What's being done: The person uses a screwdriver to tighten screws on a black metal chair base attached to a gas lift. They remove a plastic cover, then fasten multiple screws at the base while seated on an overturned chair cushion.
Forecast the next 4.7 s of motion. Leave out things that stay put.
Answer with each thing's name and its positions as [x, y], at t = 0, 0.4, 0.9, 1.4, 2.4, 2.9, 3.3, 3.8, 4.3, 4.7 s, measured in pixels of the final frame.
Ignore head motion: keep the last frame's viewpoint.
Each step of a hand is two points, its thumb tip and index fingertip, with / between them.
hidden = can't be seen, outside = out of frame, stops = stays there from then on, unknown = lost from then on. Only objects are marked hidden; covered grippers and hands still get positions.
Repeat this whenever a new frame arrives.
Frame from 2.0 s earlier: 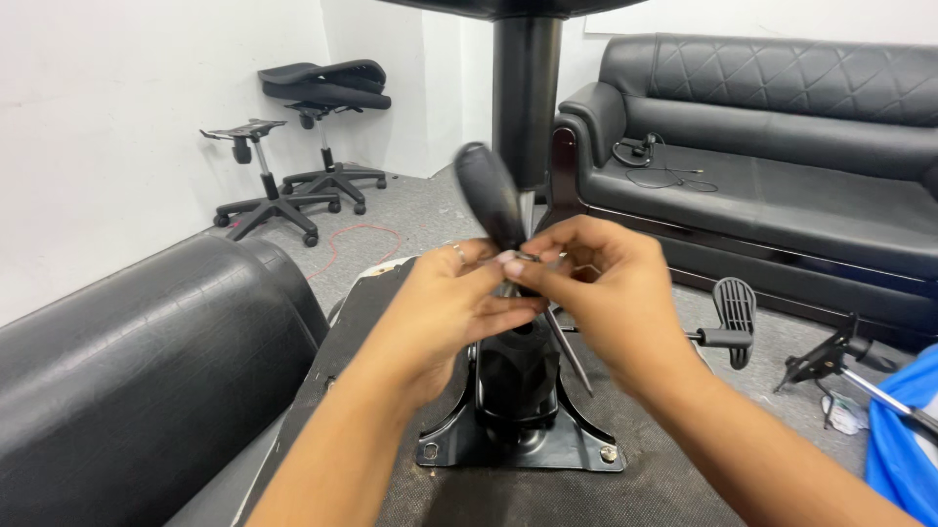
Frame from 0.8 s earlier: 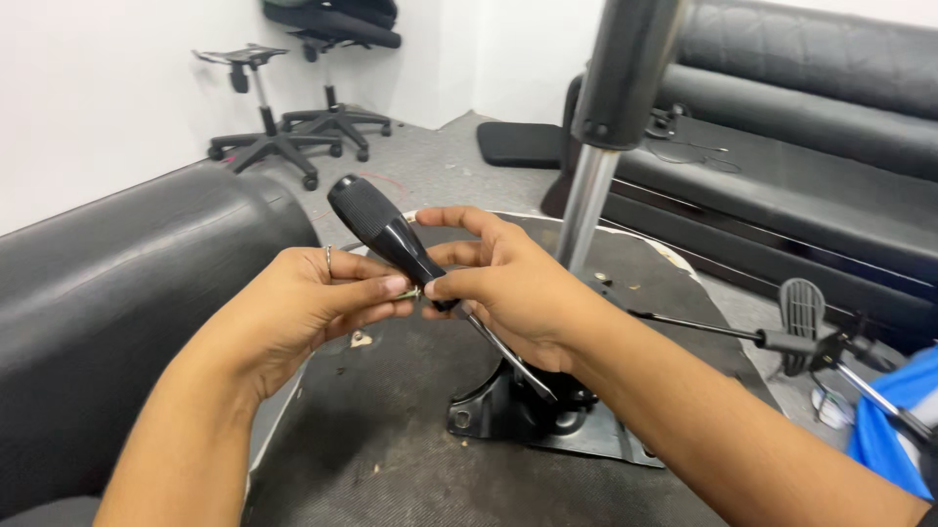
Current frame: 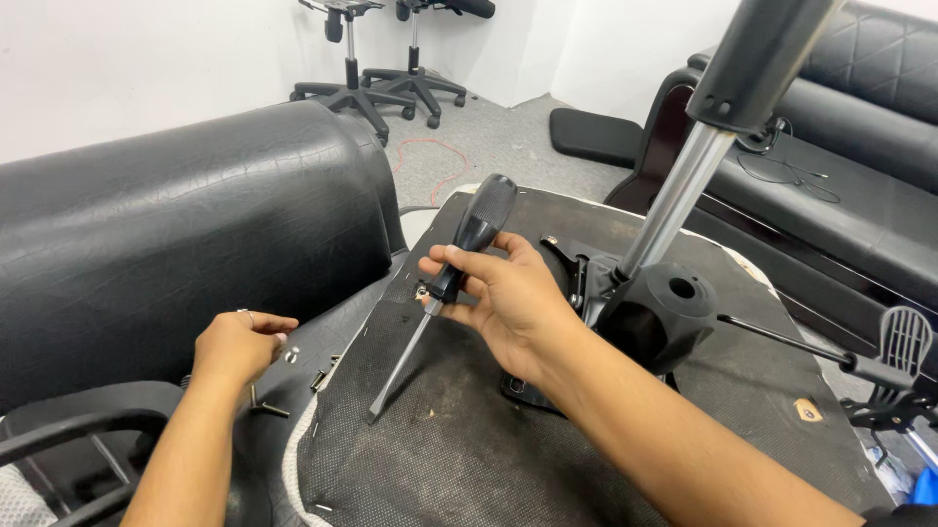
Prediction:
black-handled screwdriver: [448, 278] [568, 218] [796, 274] [841, 313] [887, 340] [883, 336] [838, 313] [823, 311] [813, 303] [807, 314]
left hand: [282, 341]/[290, 325] [389, 243]/[390, 231] [655, 331]/[622, 263] [685, 414]/[686, 400] [725, 422]/[714, 416] [727, 425]/[710, 423] [725, 417]/[715, 417] [727, 417]/[718, 413] [745, 409]/[734, 389] [744, 414]/[718, 407]
right hand: [446, 245]/[466, 229] [585, 181]/[611, 140] [825, 233]/[865, 174] [853, 282]/[931, 227] [921, 317]/outside [936, 316]/[912, 292] [887, 291]/[853, 252] [821, 296]/[836, 261] [789, 310]/[793, 269] [795, 330]/[829, 216]

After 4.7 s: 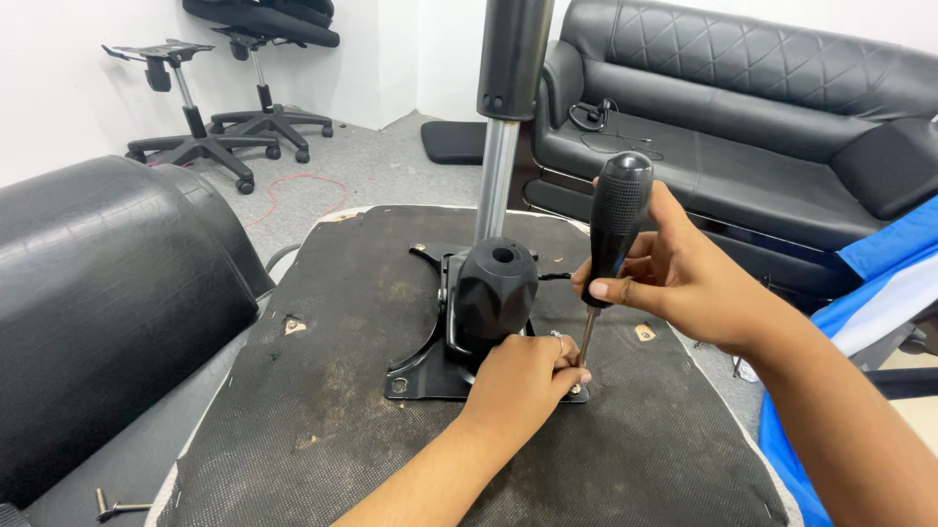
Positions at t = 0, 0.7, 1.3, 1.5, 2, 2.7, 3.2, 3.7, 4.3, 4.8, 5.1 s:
left hand: [592, 373]/[574, 373] [586, 372]/[572, 366] [579, 380]/[575, 365] [571, 375]/[573, 369] [572, 377]/[574, 368] [584, 380]/[579, 362] [581, 372]/[584, 353] [582, 370]/[580, 356] [585, 371]/[582, 354] [584, 375]/[576, 361] [584, 375]/[575, 361]
right hand: [596, 290]/[602, 188] [595, 237]/[636, 135] [604, 221]/[640, 139] [608, 217]/[626, 129] [594, 202]/[630, 142] [612, 186]/[632, 129] [625, 175]/[601, 127] [577, 205]/[590, 142] [613, 185]/[601, 128] [594, 193]/[604, 133] [608, 183]/[606, 125]

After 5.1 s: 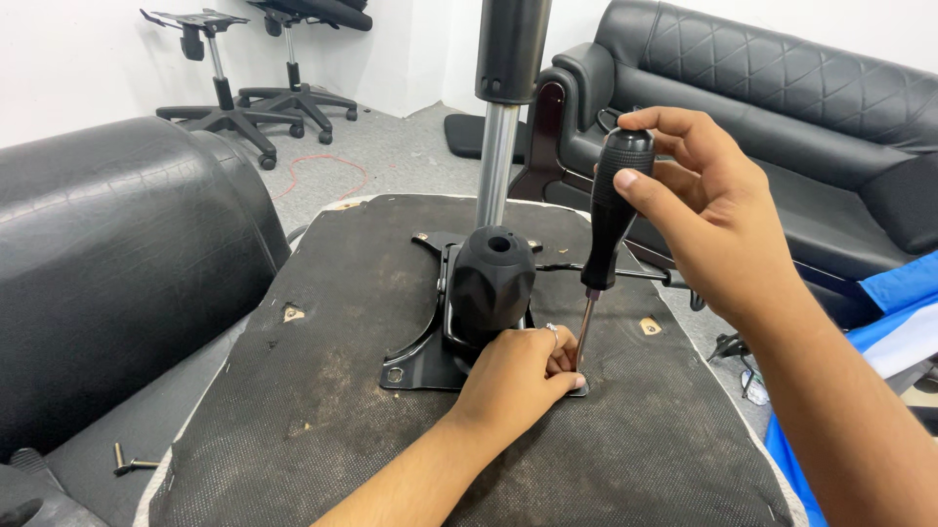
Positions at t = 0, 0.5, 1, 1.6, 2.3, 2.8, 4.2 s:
right hand: [625, 184]/[629, 124] [590, 198]/[609, 126] [599, 201]/[624, 131] [597, 197]/[603, 125] [580, 204]/[598, 127] [599, 189]/[592, 133] [599, 189]/[617, 126]

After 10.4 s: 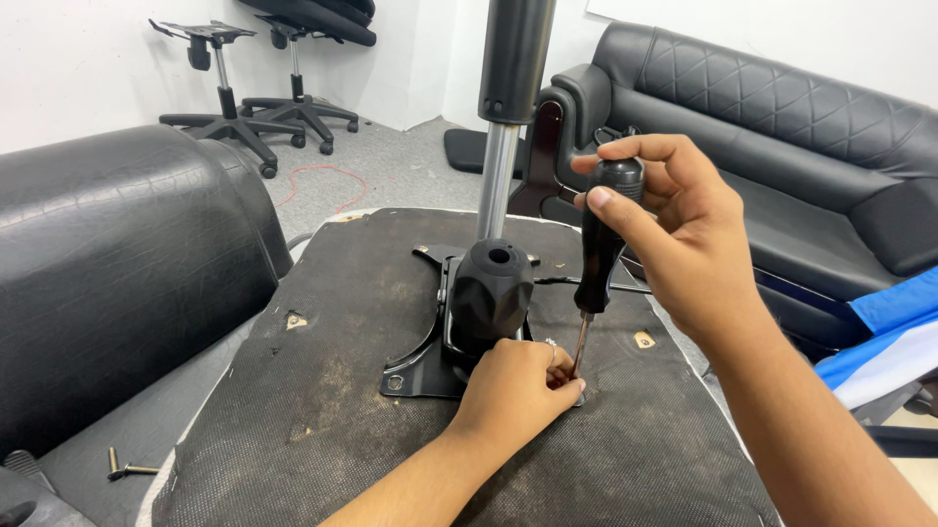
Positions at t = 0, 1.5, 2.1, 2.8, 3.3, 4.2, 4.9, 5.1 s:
right hand: [599, 195]/[604, 156] [595, 202]/[596, 143] [586, 201]/[602, 146] [604, 200]/[595, 131] [588, 202]/[593, 136] [598, 202]/[586, 144] [573, 207]/[585, 152] [585, 195]/[589, 143]

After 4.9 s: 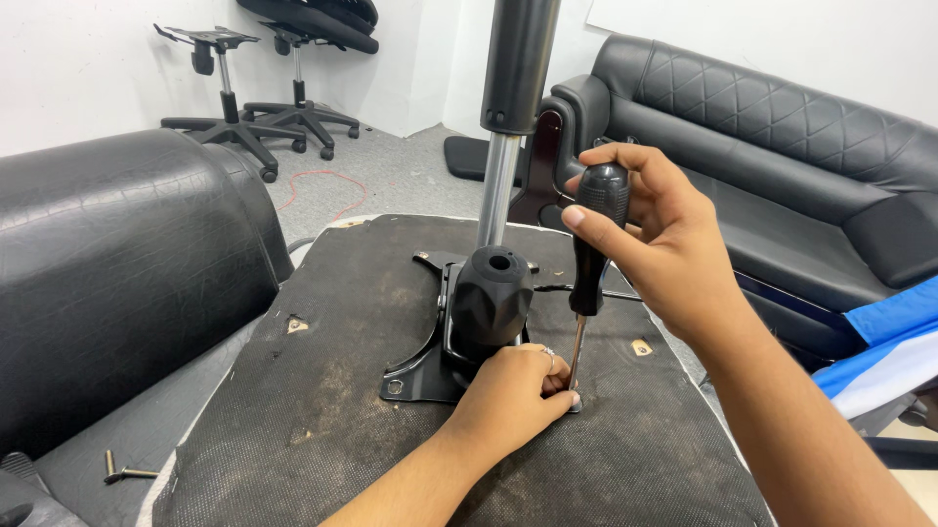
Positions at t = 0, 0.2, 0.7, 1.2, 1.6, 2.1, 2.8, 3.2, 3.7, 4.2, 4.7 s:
right hand: [574, 218]/[587, 164] [586, 206]/[591, 156] [582, 216]/[594, 160] [609, 205]/[596, 147] [591, 211]/[592, 154] [585, 207]/[591, 159] [587, 209]/[591, 158] [598, 204]/[593, 155] [596, 203]/[582, 153] [591, 201]/[585, 155] [587, 207]/[590, 166]

